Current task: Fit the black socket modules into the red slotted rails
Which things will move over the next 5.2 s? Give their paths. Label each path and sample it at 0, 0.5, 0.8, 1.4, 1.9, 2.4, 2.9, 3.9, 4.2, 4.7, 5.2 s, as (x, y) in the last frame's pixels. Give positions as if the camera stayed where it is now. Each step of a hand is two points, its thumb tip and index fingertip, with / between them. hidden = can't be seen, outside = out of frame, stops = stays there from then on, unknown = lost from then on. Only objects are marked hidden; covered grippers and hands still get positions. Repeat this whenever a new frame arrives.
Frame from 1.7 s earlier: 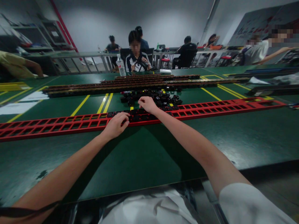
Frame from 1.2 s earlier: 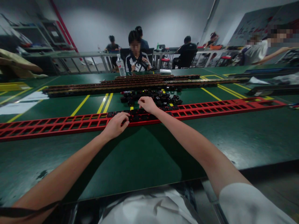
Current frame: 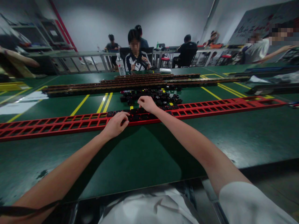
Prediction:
left hand: (128, 121)/(127, 122) (128, 121)/(127, 123) (128, 121)/(126, 123) (128, 121)/(127, 123) (129, 121)/(129, 113) (130, 122)/(129, 112) (130, 123)/(129, 112) (130, 124)/(129, 113) (130, 123)/(128, 113) (130, 124)/(129, 112) (130, 121)/(132, 116)

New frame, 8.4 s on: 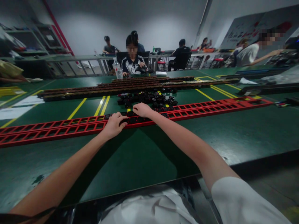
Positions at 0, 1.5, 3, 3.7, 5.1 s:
left hand: (126, 122)/(128, 118) (130, 128)/(137, 120) (133, 129)/(139, 119) (120, 118)/(119, 106) (119, 124)/(120, 119)
right hand: (134, 109)/(135, 112) (138, 106)/(140, 108) unknown

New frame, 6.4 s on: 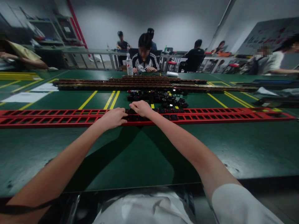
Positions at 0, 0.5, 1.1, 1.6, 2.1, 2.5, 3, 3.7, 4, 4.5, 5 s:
black socket module: hidden hidden (152, 103) (132, 102) (124, 108) (122, 112) (124, 116) (126, 115) hidden hidden hidden
left hand: (126, 120)/(126, 120) (127, 120)/(130, 115) (130, 120)/(133, 117) (129, 115)/(128, 106) (123, 112)/(125, 102) (126, 115)/(126, 108) (126, 117)/(125, 115) (128, 116)/(125, 116) (127, 117)/(125, 117) (124, 112)/(123, 114) (126, 116)/(125, 120)
right hand: (130, 105)/(133, 109) (144, 102)/(144, 101) (151, 104)/(150, 101) (134, 101)/(129, 99) (124, 101)/(127, 108) (130, 101)/(131, 105) (137, 104)/(136, 106) stops

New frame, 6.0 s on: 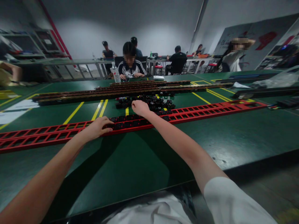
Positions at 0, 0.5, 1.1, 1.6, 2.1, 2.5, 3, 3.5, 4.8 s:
black socket module: hidden hidden (108, 120) (103, 125) (103, 126) stops
left hand: (113, 128)/(114, 125) (113, 128)/(114, 125) (111, 124)/(111, 114) (105, 129)/(107, 124) (104, 130)/(106, 126) (104, 130)/(106, 126) (105, 130)/(107, 126) (102, 121)/(104, 120) (104, 120)/(108, 118)
right hand: (134, 106)/(132, 108) (143, 107)/(141, 106) (110, 117)/(112, 117) (127, 108)/(126, 111) (127, 108)/(126, 111) (127, 108)/(126, 111) (127, 109)/(126, 111) (127, 108)/(126, 111) (124, 115)/(125, 117)

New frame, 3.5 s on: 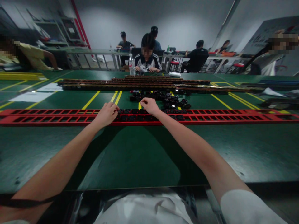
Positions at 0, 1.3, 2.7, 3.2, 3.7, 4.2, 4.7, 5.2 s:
left hand: (117, 112)/(119, 111) (118, 111)/(122, 109) (119, 111)/(122, 109) (119, 111)/(122, 109) (119, 111)/(123, 109) (120, 112)/(123, 110) (124, 113)/(126, 110) (129, 116)/(130, 110)
right hand: (141, 103)/(140, 105) (138, 109)/(138, 111) (138, 109)/(138, 111) (138, 109)/(138, 111) (138, 109)/(138, 111) (138, 109)/(138, 111) (138, 109)/(138, 111) (136, 110)/(134, 110)

